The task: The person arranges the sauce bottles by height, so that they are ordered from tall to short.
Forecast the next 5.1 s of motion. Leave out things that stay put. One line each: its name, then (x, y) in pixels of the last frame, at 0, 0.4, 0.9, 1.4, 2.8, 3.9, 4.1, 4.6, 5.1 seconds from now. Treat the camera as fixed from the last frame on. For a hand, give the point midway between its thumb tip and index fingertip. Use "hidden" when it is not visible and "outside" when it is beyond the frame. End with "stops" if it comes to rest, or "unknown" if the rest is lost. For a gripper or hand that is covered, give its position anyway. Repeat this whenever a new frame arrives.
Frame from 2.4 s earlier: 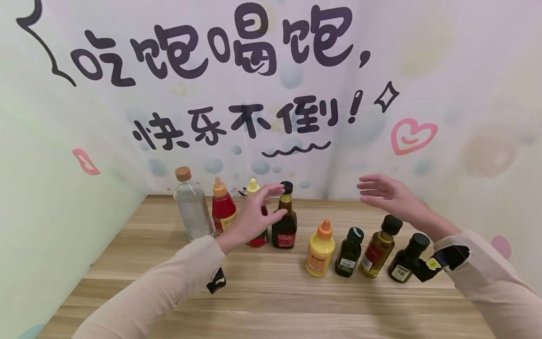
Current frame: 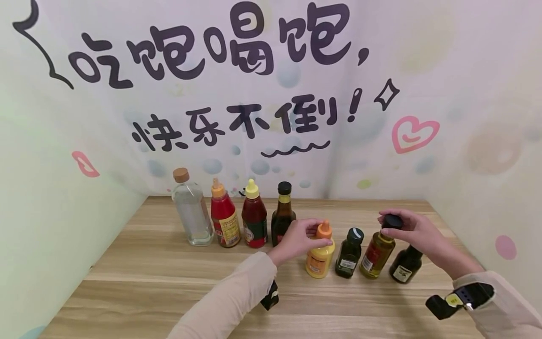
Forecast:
golden oil bottle with black cap and red label: (379, 250) (378, 238) (368, 222) (338, 215) (313, 215) stops
right hand: (379, 222) (380, 208) (365, 190) (333, 186) (307, 197) stops

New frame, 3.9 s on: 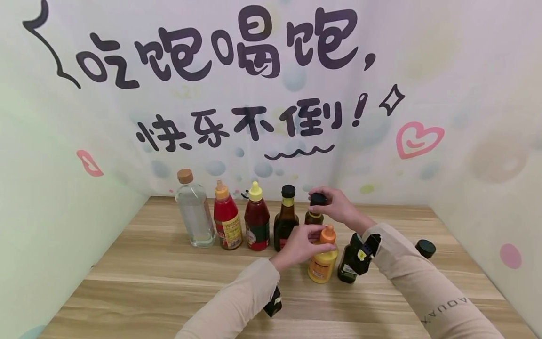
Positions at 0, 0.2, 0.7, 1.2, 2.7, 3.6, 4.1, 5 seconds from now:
golden oil bottle with black cap and red label: (314, 218) (315, 218) (314, 218) (314, 218) (327, 214) stops
small dark round bottle with cream label: (423, 251) (423, 251) (423, 251) (423, 251) (423, 251) (423, 251) (427, 267) (435, 271)
right hand: (307, 201) (308, 201) (308, 201) (307, 200) (385, 206) (413, 239) (413, 245) (413, 245)

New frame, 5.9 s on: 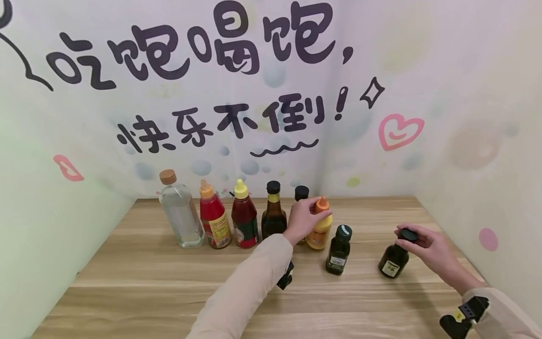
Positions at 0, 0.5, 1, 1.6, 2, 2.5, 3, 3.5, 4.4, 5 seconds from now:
yellow mustard squeeze bottle with orange cap: (320, 227) (326, 227) (328, 226) (327, 224) (327, 224) (327, 217) stops
left hand: (327, 206) (334, 206) (335, 205) (332, 201) (332, 200) (328, 202) (341, 220) (352, 234) stops

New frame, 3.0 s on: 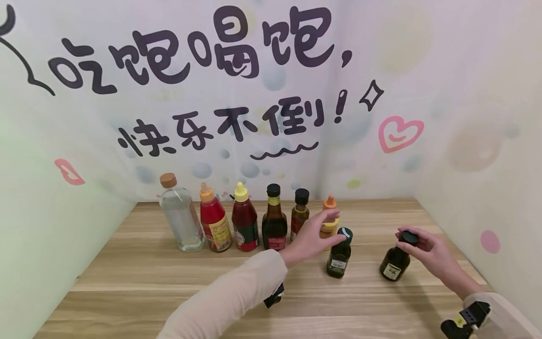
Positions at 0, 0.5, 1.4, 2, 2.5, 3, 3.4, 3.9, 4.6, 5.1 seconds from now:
small dark green bottle with white-marked cap: (340, 254) (340, 255) (340, 254) (340, 253) (347, 255) (353, 240) (354, 236) (354, 233) stops
left hand: (341, 223) (353, 237) (351, 237) (350, 237) (357, 237) (362, 224) (364, 219) (364, 217) (362, 212) (362, 212)

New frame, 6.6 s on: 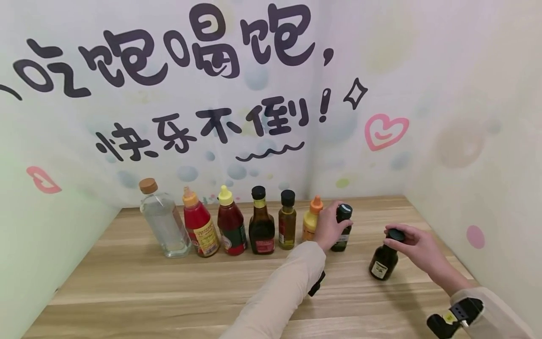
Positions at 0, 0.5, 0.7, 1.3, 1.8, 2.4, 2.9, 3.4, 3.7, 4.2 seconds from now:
small dark round bottle with cream label: (385, 257) (387, 242) (380, 239) (366, 234) (363, 233) stops
left hand: (349, 212) (348, 212) (348, 212) (348, 213) (348, 213) (347, 213) (347, 210) (345, 211) (338, 214) (309, 233)
right hand: (384, 233) (384, 218) (377, 214) (363, 210) (359, 209) (358, 210) (358, 211) (356, 210) (357, 207) (378, 201)

